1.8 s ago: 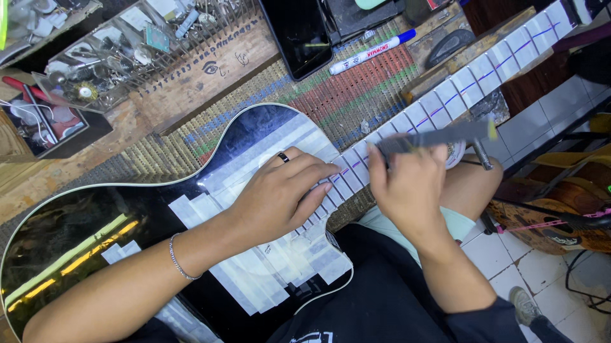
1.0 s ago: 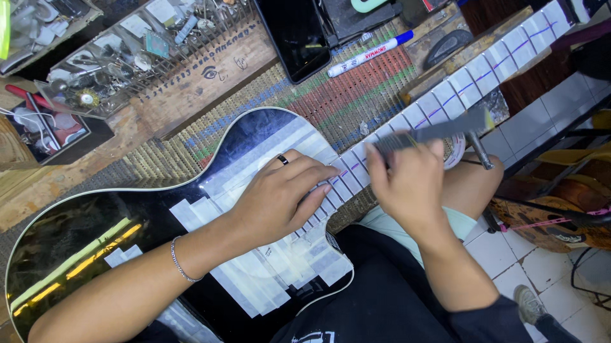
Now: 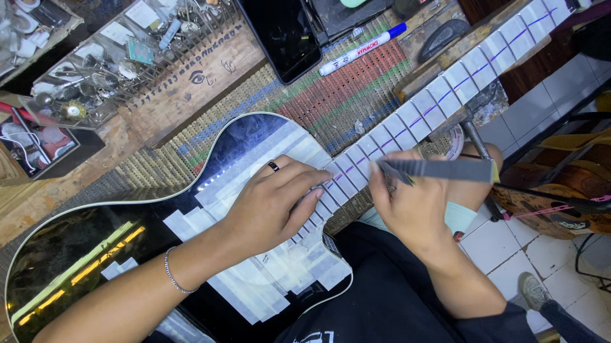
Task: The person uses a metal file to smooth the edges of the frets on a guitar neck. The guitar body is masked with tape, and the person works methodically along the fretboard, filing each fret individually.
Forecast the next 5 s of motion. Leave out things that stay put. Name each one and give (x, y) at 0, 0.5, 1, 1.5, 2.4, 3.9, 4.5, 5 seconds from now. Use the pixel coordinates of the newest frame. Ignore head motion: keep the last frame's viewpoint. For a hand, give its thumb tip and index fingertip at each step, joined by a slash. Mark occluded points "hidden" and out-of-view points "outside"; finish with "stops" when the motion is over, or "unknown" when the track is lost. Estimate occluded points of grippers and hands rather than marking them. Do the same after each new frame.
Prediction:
gray folded sandpaper strip (fret file): (436, 169) (444, 173) (417, 131) (418, 129) (444, 174) (431, 160) (431, 166) (409, 124)
right hand: (371, 163)/(379, 167) (379, 172)/(386, 181) (356, 149)/(376, 170) (354, 145)/(369, 152) (378, 172)/(387, 174) (362, 155)/(375, 156) (367, 160)/(377, 163) (357, 145)/(367, 150)

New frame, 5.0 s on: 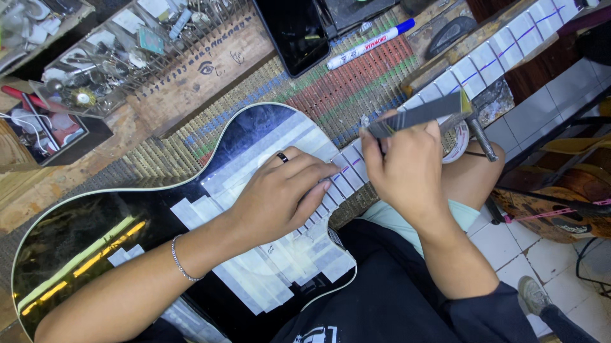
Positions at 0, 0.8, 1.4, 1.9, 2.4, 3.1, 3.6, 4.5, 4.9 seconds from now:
gray folded sandpaper strip (fret file): (417, 115) (422, 123) (441, 159) (424, 119) (417, 109) (431, 134) (422, 123) (462, 203) (461, 198)
left hand: (328, 183)/(339, 172) (329, 185)/(340, 175) (331, 183)/(341, 175) (330, 183)/(340, 175) (332, 184)/(342, 176) (331, 183)/(340, 176) (332, 183)/(341, 177) (329, 164)/(339, 157) (334, 153)/(342, 148)
right hand: (365, 136)/(375, 142) (364, 139)/(374, 146) (382, 159)/(392, 159) (363, 142)/(388, 159) (361, 141)/(383, 157) (373, 152)/(387, 162) (367, 143)/(388, 160) (412, 192)/(414, 191) (403, 185)/(406, 182)

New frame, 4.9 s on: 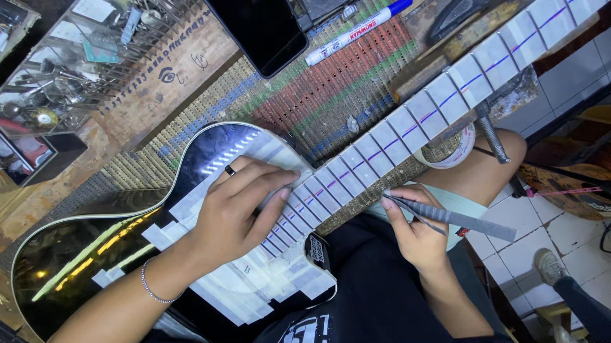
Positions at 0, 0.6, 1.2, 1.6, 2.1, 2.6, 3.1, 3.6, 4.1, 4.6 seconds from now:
gray folded sandpaper strip (fret file): (449, 217) (455, 221) (396, 253) (417, 238) (433, 225) (423, 223) (416, 232) (395, 242) (395, 236) (357, 194)
left hand: (288, 188)/(300, 180) (293, 186)/(307, 178) (314, 170)/(325, 155) (308, 169)/(321, 145) (309, 169)/(319, 150) (308, 170)/(321, 153) (309, 170)/(321, 151) (308, 170)/(320, 150) (311, 173)/(324, 151) (301, 163)/(319, 138)
right hand: (386, 199)/(389, 195) (387, 193)/(391, 191) (363, 193)/(371, 190) (363, 195)/(368, 186) (367, 195)/(370, 186) (359, 198)/(363, 188) (358, 196)/(361, 189) (351, 197)/(357, 186) (349, 194)/(356, 189) (338, 180)/(334, 171)

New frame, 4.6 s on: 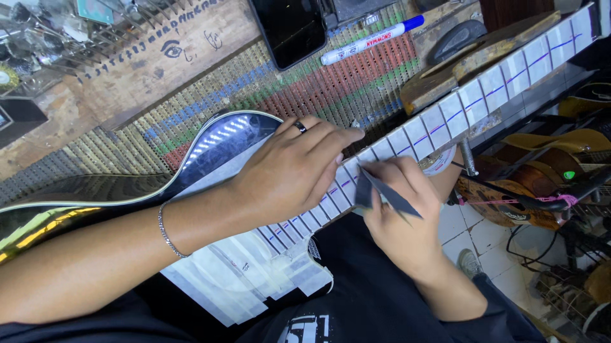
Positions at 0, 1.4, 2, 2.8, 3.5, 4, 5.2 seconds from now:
gray folded sandpaper strip (fret file): (387, 191) (397, 209) (360, 172) (358, 177) (350, 182) (349, 174) (344, 164)
right hand: (371, 177)/(361, 168) (384, 192)/(376, 184) (373, 174)/(364, 159) (372, 178)/(363, 164) (366, 171)/(362, 170) (360, 166)/(362, 162) (363, 163)/(363, 163)

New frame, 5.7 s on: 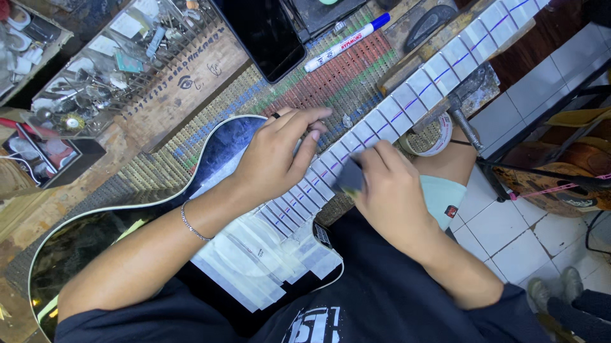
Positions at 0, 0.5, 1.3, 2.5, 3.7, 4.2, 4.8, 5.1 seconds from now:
gray folded sandpaper strip (fret file): (349, 177) (413, 192) (378, 190) (357, 180) (344, 169) (328, 154) (381, 190) (409, 192)
right hand: (352, 167)/(356, 164) (365, 170)/(365, 170) (375, 171)/(363, 171) (368, 170)/(359, 165) (360, 162)/(354, 157) (349, 148)/(345, 144) (360, 193)/(367, 203) (368, 171)/(367, 169)

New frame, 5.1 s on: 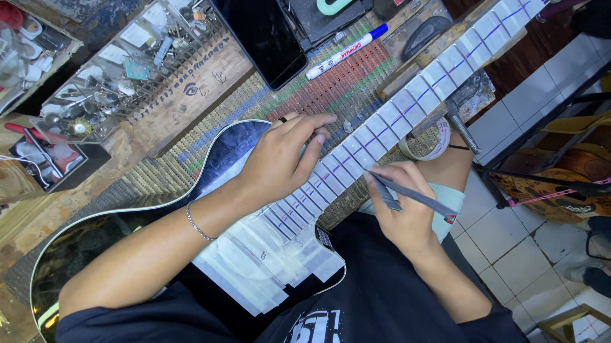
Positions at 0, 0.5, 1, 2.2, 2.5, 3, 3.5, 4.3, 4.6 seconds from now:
gray folded sandpaper strip (fret file): (411, 193) (369, 197) (420, 188) (420, 154) (419, 152) (402, 124) (416, 146) (427, 166) (431, 170)
right hand: (370, 174)/(369, 172) (354, 186)/(354, 194) (365, 176)/(364, 175) (358, 160)/(376, 190) (357, 158)/(376, 185) (345, 148)/(366, 166) (358, 162)/(380, 186) (361, 165)/(382, 191) (369, 164)/(385, 190)

